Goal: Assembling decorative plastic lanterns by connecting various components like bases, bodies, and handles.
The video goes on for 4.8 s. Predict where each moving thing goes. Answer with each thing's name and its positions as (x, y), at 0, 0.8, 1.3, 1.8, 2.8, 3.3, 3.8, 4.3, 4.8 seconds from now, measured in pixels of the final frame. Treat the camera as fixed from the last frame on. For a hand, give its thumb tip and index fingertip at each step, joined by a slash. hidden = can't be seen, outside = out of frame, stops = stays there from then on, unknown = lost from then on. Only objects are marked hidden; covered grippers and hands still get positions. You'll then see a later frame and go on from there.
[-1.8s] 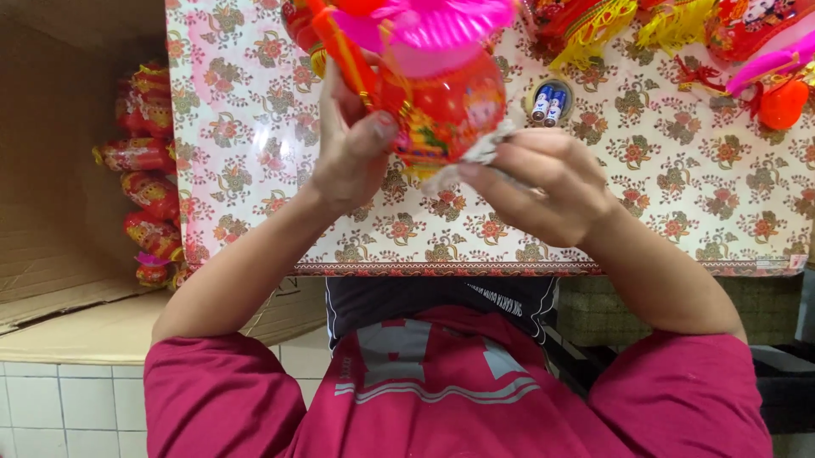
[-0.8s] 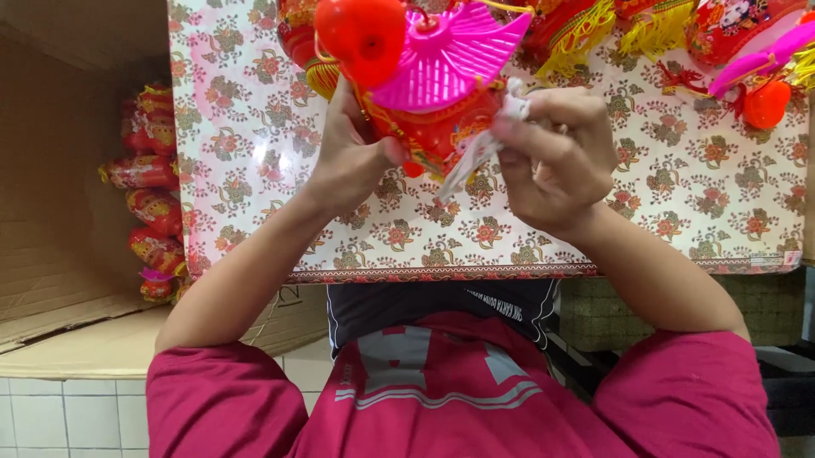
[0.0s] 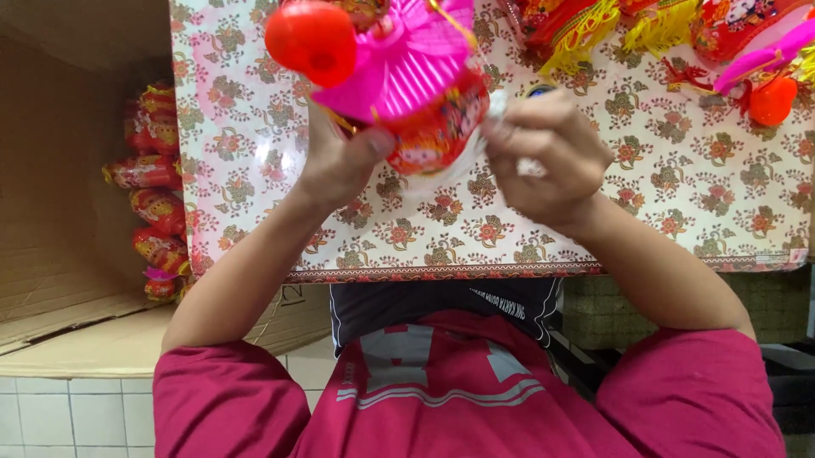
small red lantern with pink roof: (414, 92) (450, 104) (431, 87) (469, 114) (437, 84) (439, 87) (469, 125) (460, 125) (486, 159)
crumpled white tissue: (492, 125) (539, 158) (580, 138) (598, 90) (517, 99) (518, 103) (537, 87) (558, 69) (535, 86)
left hand: (395, 133)/(398, 52) (442, 153)/(423, 81) (410, 129)/(409, 78) (460, 161)/(449, 99) (436, 133)/(408, 79) (427, 135)/(418, 97) (448, 153)/(420, 75) (458, 157)/(445, 101) (460, 176)/(450, 129)
right hand: (488, 129)/(493, 134) (498, 141)/(511, 129) (629, 112)/(582, 124) (631, 53)/(603, 61) (520, 110)/(513, 63) (507, 111)/(523, 56) (511, 102)/(513, 43) (553, 89)/(577, 45) (487, 150)/(485, 92)

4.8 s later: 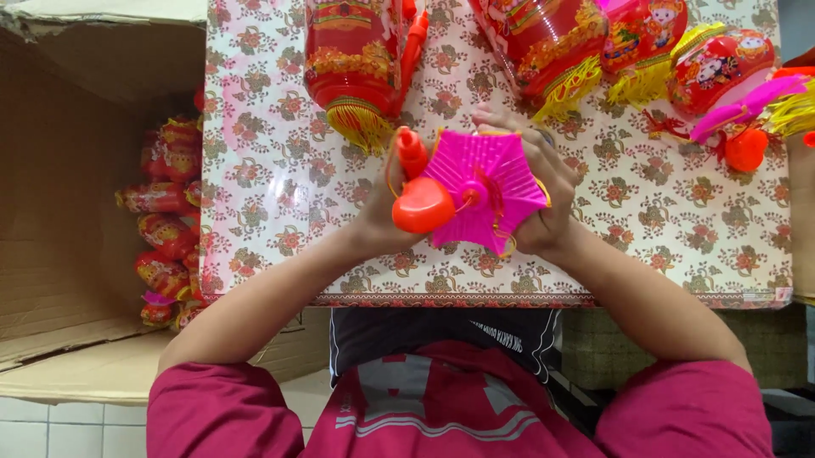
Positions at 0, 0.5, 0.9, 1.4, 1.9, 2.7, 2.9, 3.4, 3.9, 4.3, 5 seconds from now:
small red lantern with pink roof: (481, 191) (480, 197) (473, 202) (479, 203) (485, 216) (481, 217) (484, 211) (490, 210) (487, 218) (477, 177) (473, 181)
crumpled white tissue: (524, 130) (507, 142) (494, 152) (514, 165) (525, 181) (520, 181) (519, 163) (533, 177) (509, 157) (534, 139) (489, 152)
left hand: (458, 206)/(450, 164) (459, 227)/(437, 148) (445, 223)/(430, 157) (444, 219)/(435, 159) (462, 237)/(449, 176) (455, 229)/(437, 170) (455, 213)/(431, 171) (458, 202)/(429, 173) (454, 217)/(429, 168) (442, 176)/(424, 144) (451, 186)/(444, 134)
right hand: (482, 183)/(481, 133) (490, 205)/(508, 154) (534, 178)/(481, 138) (543, 177)/(474, 147) (552, 190)/(490, 165) (554, 205)/(488, 158) (572, 182)/(485, 141) (576, 197)/(502, 148) (562, 158)/(469, 136) (560, 138)/(496, 131) (537, 150)/(508, 183)

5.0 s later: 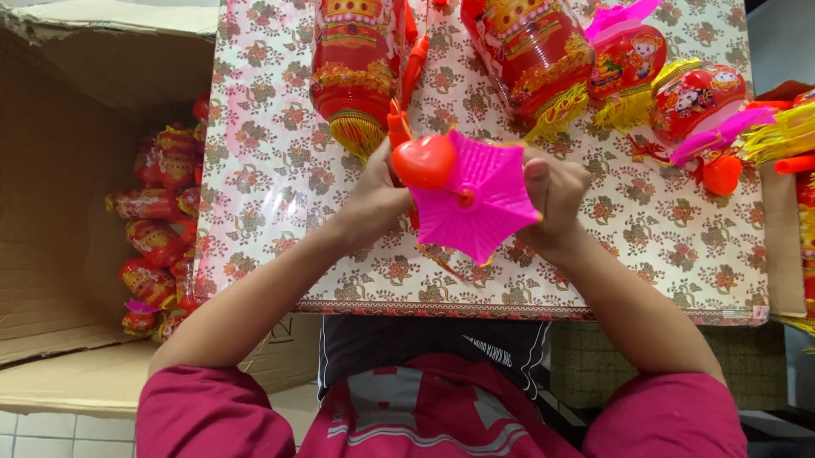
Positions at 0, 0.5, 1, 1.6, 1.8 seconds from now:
small red lantern with pink roof: (471, 193) (417, 114) (493, 129) (470, 131) (461, 127)
crumpled white tissue: (487, 167) (463, 173) hidden hidden hidden
left hand: (451, 197)/(445, 148) (362, 116)/(374, 94) (411, 143)/(427, 117) (422, 145)/(416, 86) (444, 174)/(418, 87)
right hand: (532, 165)/(504, 197) (463, 175)/(468, 130) (502, 150)/(531, 115) (520, 143)/(519, 108) (522, 135)/(495, 125)

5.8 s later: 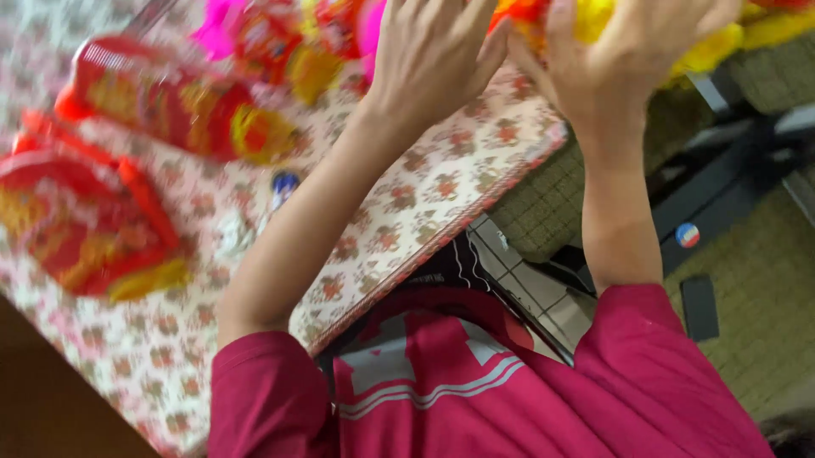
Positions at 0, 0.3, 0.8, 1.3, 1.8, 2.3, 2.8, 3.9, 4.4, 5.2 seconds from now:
large red floral lantern: (79, 223) (79, 223) (79, 223) (79, 223) (79, 223) (79, 223) (28, 241) (26, 303) stops
large red cylindrical lantern: (166, 99) (166, 99) (166, 99) (166, 99) (166, 99) (166, 99) (166, 99) (106, 138) (95, 163) (76, 208)
orange-red handle tube: (150, 207) (150, 207) (150, 207) (150, 207) (150, 207) (150, 207) (136, 219) (139, 212) (121, 293) (173, 271)
orange-red handle cap with heart charm: (127, 168) (127, 168) (127, 168) (127, 168) (127, 168) (113, 173) (100, 178) (126, 185) (125, 270) (184, 253)

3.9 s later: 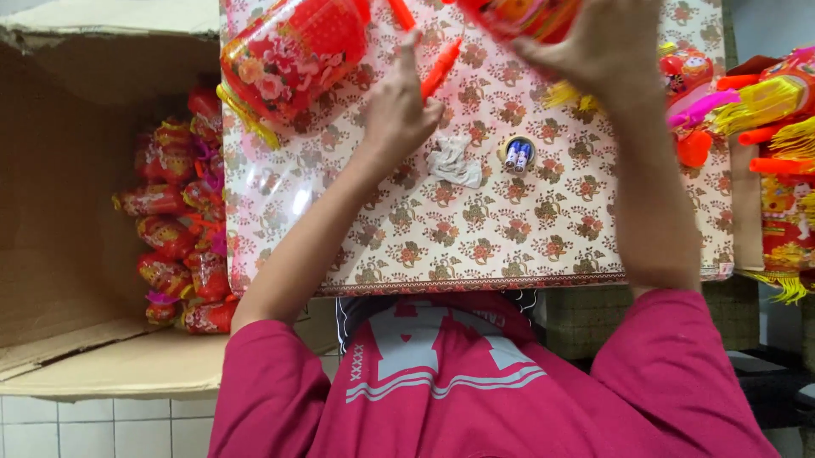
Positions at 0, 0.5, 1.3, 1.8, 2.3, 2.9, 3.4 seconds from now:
large red cylindrical lantern: (528, 13) (521, 24) (509, 43) (509, 43) (509, 43) (509, 43) hidden
orange-red handle tube: (436, 74) (376, 117) (430, 137) (453, 157) (442, 151) (457, 150) (454, 162)
orange-red handle cap with heart charm: (453, 48) (401, 105) (456, 133) (471, 156) (471, 150) (469, 149) (467, 159)
left hand: (429, 105)/(417, 31) (392, 120)/(382, 123) (438, 141)/(438, 124) (450, 164)/(451, 151) (458, 165)/(454, 141) (452, 160)/(454, 144) (456, 163)/(442, 176)

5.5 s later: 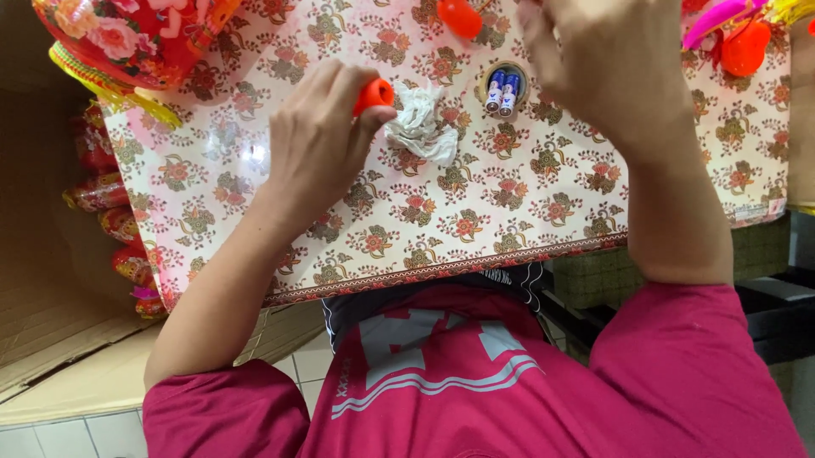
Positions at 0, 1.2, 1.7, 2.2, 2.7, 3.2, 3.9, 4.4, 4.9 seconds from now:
orange-red handle tube: (373, 97) (396, 116) (406, 148) (382, 105) (408, 120) (306, 86) (347, 67) (306, 57) (335, 87)
orange-red handle cap with heart charm: hidden outside outside outside outside outside (468, 12) (343, 71) (355, 62)
blue and white battery: (494, 90) (460, 80) (422, 153) hidden hidden hidden hidden hidden hidden
blue and white battery: (509, 93) (509, 93) (509, 93) (496, 79) (446, 117) (405, 88) (362, 57) (320, 29) (369, 68)
left hand: (389, 111)/(368, 89) (420, 135)/(400, 118) (432, 173)/(402, 147) (396, 118)/(403, 87) (429, 140)/(424, 112) (326, 75)/(326, 100) (350, 86)/(341, 68) (325, 59)/outside (359, 108)/(354, 72)
right hand: (520, 9)/(528, 27) (474, 90)/(484, 73) (428, 171)/(427, 157) (476, 104)/(480, 69) (464, 127)/(482, 119) (489, 29)/(457, 19) (471, 24)/(470, 2) (425, 45)/(375, 25) (374, 84)/(394, 35)

